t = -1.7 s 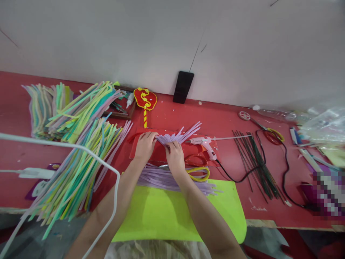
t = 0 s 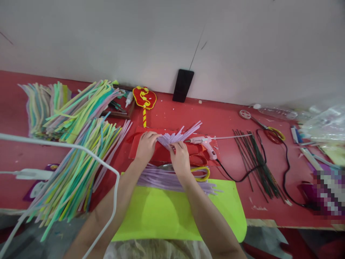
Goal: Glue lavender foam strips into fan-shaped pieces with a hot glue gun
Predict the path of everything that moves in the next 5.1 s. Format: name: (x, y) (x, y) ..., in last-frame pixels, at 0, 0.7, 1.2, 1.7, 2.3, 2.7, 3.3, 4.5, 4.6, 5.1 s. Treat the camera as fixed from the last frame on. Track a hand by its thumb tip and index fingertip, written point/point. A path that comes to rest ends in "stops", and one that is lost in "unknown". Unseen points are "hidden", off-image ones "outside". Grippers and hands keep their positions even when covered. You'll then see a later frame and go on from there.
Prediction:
pink hot glue gun: (205, 142) (205, 141) (206, 142) (205, 140) (215, 136) (212, 141) stops
left hand: (155, 139)/(162, 137) (153, 137)/(156, 135) (152, 138)/(155, 135) (152, 137)/(156, 135) (153, 137)/(157, 135) (152, 137)/(155, 134) (163, 147)/(167, 138) (169, 153)/(171, 141) stops
right hand: (172, 146)/(169, 146) (203, 141)/(201, 139) (205, 144)/(210, 141) (207, 145)/(207, 143) (218, 143)/(218, 138) (215, 143)/(216, 141) (179, 145)/(174, 141) (177, 153)/(170, 137) (178, 153)/(171, 136) (164, 148)/(168, 136)

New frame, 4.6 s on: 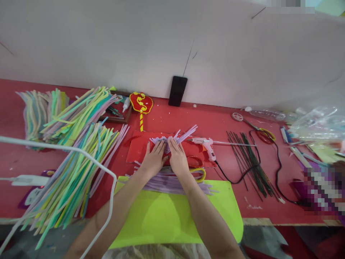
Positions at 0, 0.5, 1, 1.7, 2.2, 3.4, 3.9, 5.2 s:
left hand: (166, 155)/(167, 144) (164, 155)/(169, 144) (163, 155)/(168, 143) (163, 149)/(167, 139) (162, 149)/(166, 138) (153, 142)/(156, 136) (148, 140)/(151, 138) (165, 153)/(169, 150)
right hand: (174, 155)/(167, 139) (160, 151)/(165, 139) (160, 151)/(165, 139) (166, 149)/(168, 139) (167, 149)/(168, 138) (182, 145)/(179, 146) (188, 146)/(186, 147) (178, 148)/(174, 155)

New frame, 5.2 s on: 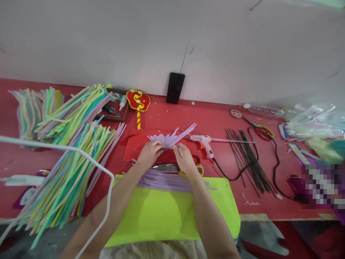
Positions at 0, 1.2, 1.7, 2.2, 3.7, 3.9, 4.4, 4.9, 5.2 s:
left hand: (163, 151)/(166, 148) (161, 148)/(165, 146) (161, 148)/(165, 147) (161, 148)/(165, 148) (147, 136)/(152, 130) (145, 136)/(149, 131) (149, 143)/(155, 139) (147, 142)/(152, 138) (148, 141)/(152, 137)
right hand: (175, 146)/(172, 153) (175, 146)/(169, 149) (171, 147)/(166, 150) (172, 146)/(165, 149) (170, 145)/(163, 142) (168, 146)/(162, 143) (159, 152)/(155, 144) (169, 147)/(164, 141) (212, 144)/(211, 148)

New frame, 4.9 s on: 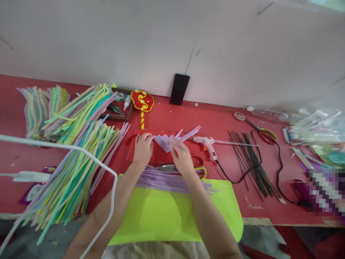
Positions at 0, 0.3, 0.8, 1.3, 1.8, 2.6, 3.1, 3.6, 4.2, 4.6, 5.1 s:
pink hot glue gun: (208, 144) (208, 144) (213, 141) (196, 128) (176, 132) stops
left hand: (151, 142)/(156, 138) (152, 141)/(156, 137) (147, 139)/(152, 133) (152, 148)/(160, 142) (153, 153)/(164, 148) (157, 152)/(162, 145) (154, 152)/(161, 146) (156, 151)/(162, 145) (155, 152)/(161, 145) (159, 157)/(167, 151) (160, 156)/(166, 151)
right hand: (173, 147)/(168, 141) (216, 146)/(215, 150) (214, 146)/(215, 148) (197, 135)/(198, 133) (178, 139)/(178, 137) stops

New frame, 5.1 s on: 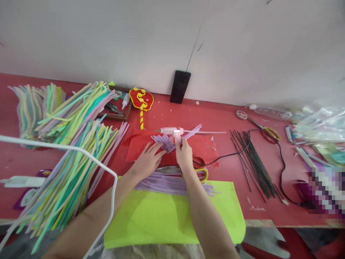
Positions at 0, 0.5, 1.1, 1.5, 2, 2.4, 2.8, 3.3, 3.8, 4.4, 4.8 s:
left hand: (160, 158)/(166, 152) (156, 154)/(162, 146) (155, 153)/(161, 147) stops
right hand: (177, 140)/(177, 139) (177, 140)/(177, 139) (178, 140)/(180, 137) (175, 145)/(184, 137) (176, 147)/(184, 141) (175, 150)/(181, 143) stops

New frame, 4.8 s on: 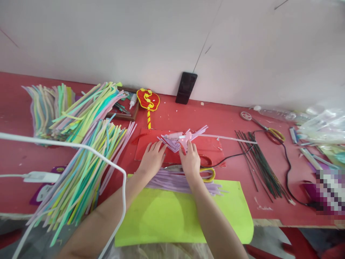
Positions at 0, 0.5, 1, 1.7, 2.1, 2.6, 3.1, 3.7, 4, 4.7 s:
pink hot glue gun: (184, 138) (183, 138) (184, 139) (185, 140) (185, 141) (187, 142) (188, 144) (190, 145) (191, 146) (193, 149)
right hand: (182, 148)/(186, 141) (182, 148)/(186, 141) (183, 149)/(187, 141) (185, 151)/(188, 143) (186, 152)/(188, 144) (187, 153)/(190, 145) (188, 154)/(191, 147) (191, 156)/(192, 148) (191, 157)/(193, 149) (193, 159)/(196, 151)

